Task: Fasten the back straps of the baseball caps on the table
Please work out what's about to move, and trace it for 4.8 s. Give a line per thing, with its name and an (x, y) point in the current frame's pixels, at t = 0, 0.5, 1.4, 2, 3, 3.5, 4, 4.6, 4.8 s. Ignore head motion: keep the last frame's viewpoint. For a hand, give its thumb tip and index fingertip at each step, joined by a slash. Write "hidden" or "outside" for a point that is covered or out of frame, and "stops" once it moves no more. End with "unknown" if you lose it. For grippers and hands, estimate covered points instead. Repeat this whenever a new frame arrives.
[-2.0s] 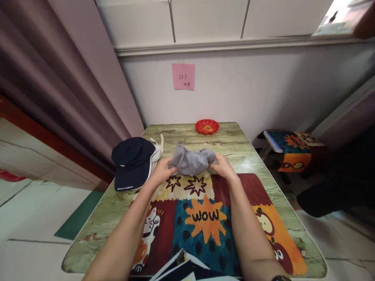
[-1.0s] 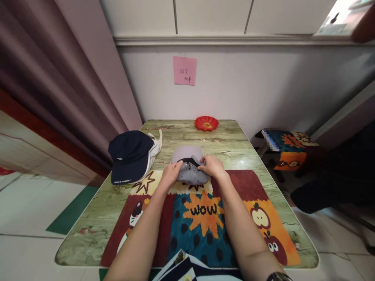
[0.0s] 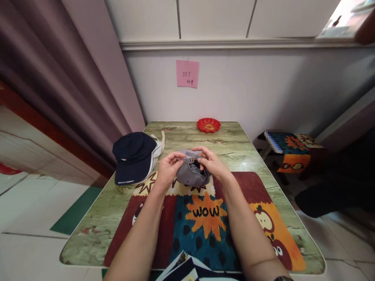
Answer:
left hand: (185, 162)/(184, 157) (186, 161)/(187, 158) (186, 161)/(185, 155) (188, 164)/(186, 157) (189, 164)/(186, 157) (189, 165)/(185, 157) (190, 167)/(187, 159) (192, 169)/(189, 161) (193, 170)/(190, 163)
right hand: (198, 160)/(192, 152) (192, 157)/(195, 163) (205, 155)/(204, 154) (188, 159)/(188, 162) (190, 158)/(190, 162) (188, 159)/(191, 165) (188, 163)/(192, 168) (192, 161)/(192, 161) (190, 162)/(191, 159)

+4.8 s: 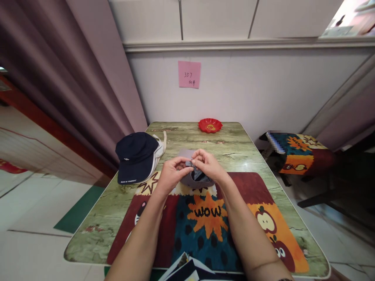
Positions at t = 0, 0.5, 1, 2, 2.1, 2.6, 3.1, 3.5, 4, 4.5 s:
left hand: (195, 169)/(192, 162) (193, 167)/(193, 159) (187, 160)/(183, 153) (182, 160)/(182, 156) (182, 161)/(183, 157) (192, 169)/(187, 163) (191, 166)/(188, 159) (191, 167)/(188, 161) stops
right hand: (192, 162)/(193, 159) (191, 166)/(187, 156) (186, 166)/(186, 161) (189, 167)/(189, 162) (188, 166)/(190, 161) (192, 164)/(194, 161) (194, 154)/(193, 158) (195, 152)/(195, 155) (192, 157)/(193, 160) (194, 162)/(197, 166)

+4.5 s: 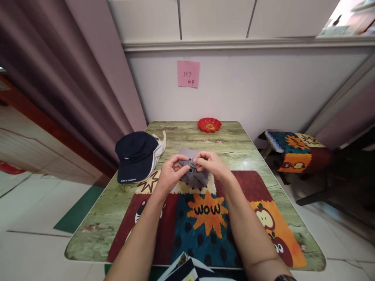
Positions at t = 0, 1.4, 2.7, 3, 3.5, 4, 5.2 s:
left hand: (192, 167)/(188, 161) (188, 166)/(185, 160) (178, 162)/(175, 165) (186, 162)/(186, 160) (188, 167)/(185, 166) (190, 170)/(187, 162) (190, 170)/(189, 164)
right hand: (193, 161)/(196, 164) (185, 168)/(184, 159) (188, 165)/(187, 160) (189, 166)/(182, 158) (190, 164)/(192, 170) (191, 160)/(194, 167) (188, 168)/(190, 171)

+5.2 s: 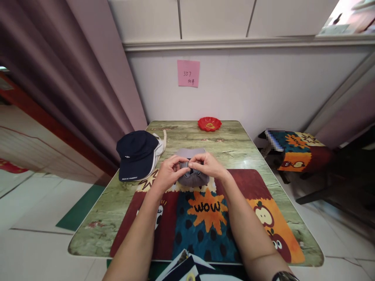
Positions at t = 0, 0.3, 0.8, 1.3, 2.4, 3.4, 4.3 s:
grey baseball cap: (193, 169) (192, 170) (190, 168) (192, 169) (187, 171) (187, 166) (180, 158)
left hand: (190, 168)/(189, 162) (189, 171)/(188, 166) (184, 169)/(183, 166) (169, 165)/(172, 160) (155, 154)/(169, 152) (156, 151)/(171, 146) (162, 142)/(173, 135)
right hand: (188, 166)/(190, 169) (188, 166)/(189, 170) (197, 166)/(199, 169) (215, 158)/(210, 155) (204, 148)/(198, 147) (212, 143)/(193, 143) (201, 159)/(191, 161)

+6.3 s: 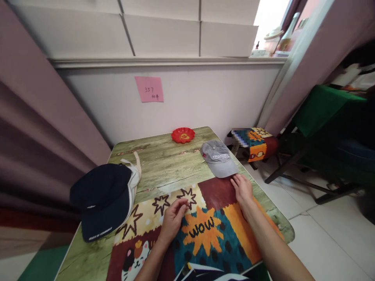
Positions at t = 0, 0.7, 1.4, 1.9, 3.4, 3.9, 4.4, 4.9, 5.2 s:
navy baseball cap: (103, 198) (103, 198) (103, 202) (145, 194) (171, 191) (173, 202) (180, 208) stops
left hand: (188, 206)/(189, 203) (129, 192)/(128, 191) (80, 183)/(78, 183) (121, 176)/(112, 178) (139, 185)/(143, 183) (158, 197)/(158, 188) (169, 197)/(166, 191) (173, 197)/(167, 191) (175, 194)/(169, 200)
right hand: (237, 174)/(240, 174) (183, 174)/(183, 175) (185, 171)/(185, 173) (177, 176)/(166, 174) (192, 167)/(190, 161) (190, 187)/(184, 184) (188, 172)/(183, 179) (171, 193)/(174, 194) (171, 192)/(173, 192)

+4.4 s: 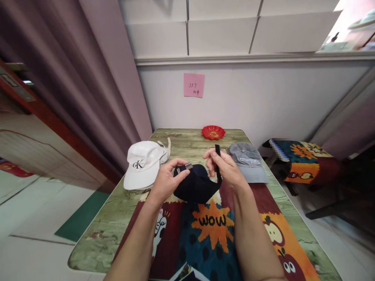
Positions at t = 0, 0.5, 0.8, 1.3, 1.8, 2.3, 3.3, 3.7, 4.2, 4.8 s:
left hand: (190, 171)/(188, 166) (192, 171)/(189, 165) (195, 169)/(189, 173) (187, 165)/(183, 166) (184, 165)/(181, 167) (186, 165)/(184, 166) stops
right hand: (212, 152)/(205, 159) (192, 166)/(194, 170) (193, 166)/(194, 169) (203, 153)/(201, 160) (199, 160)/(202, 165) (195, 165)/(195, 170) (197, 161)/(198, 166) (196, 163)/(198, 167) (196, 166)/(197, 170) (196, 165)/(195, 166)

